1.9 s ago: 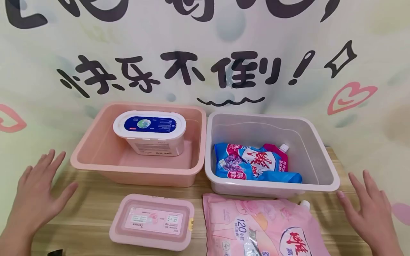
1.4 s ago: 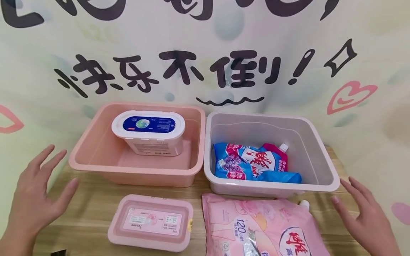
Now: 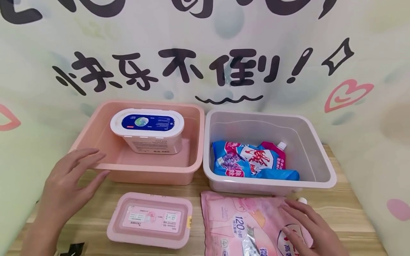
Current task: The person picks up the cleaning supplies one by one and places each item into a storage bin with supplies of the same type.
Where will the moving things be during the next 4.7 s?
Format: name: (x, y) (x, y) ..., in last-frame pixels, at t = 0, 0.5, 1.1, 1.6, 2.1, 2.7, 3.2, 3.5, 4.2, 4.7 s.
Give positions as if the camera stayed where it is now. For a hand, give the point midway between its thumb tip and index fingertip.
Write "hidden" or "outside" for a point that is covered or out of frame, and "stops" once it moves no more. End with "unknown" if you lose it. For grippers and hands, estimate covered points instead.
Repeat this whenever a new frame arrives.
right hand: (277, 219) (250, 228) (241, 231) (238, 241) (238, 241) (238, 240) (241, 240) (241, 240) (246, 249) unknown

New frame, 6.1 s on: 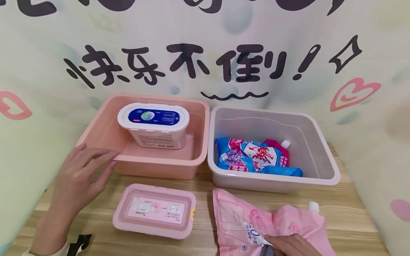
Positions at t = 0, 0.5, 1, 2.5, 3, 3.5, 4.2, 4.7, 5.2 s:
pink detergent refill pouch: (271, 232) (281, 231) hidden hidden hidden (318, 178) (306, 141) (296, 124) (269, 148)
right hand: (262, 251) (277, 249) unknown

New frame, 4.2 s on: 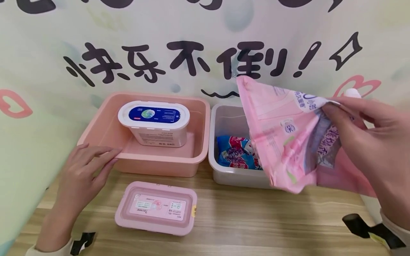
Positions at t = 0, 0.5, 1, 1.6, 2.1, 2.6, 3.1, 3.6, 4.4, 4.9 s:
pink detergent refill pouch: (306, 139) (296, 121) (270, 146) stops
right hand: (326, 104) (307, 87) (310, 76) (291, 93) (280, 109) (281, 113) (282, 124) (284, 149) (293, 165) (297, 171)

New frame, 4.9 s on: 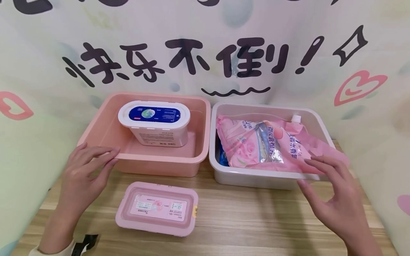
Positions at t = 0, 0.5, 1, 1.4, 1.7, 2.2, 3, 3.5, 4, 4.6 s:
left hand: (118, 156) (117, 156) (118, 156) (118, 156) (116, 157) (119, 170) (169, 209) (167, 209) stops

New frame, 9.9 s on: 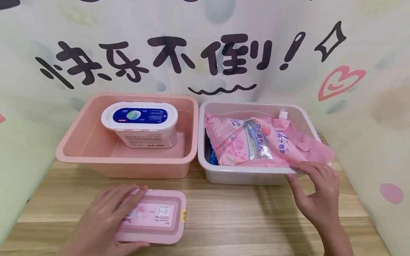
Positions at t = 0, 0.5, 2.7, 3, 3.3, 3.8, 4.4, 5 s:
pink lidded rectangular box: (143, 215) (139, 214) hidden (96, 145) (99, 136) (103, 122) (107, 126) (112, 132)

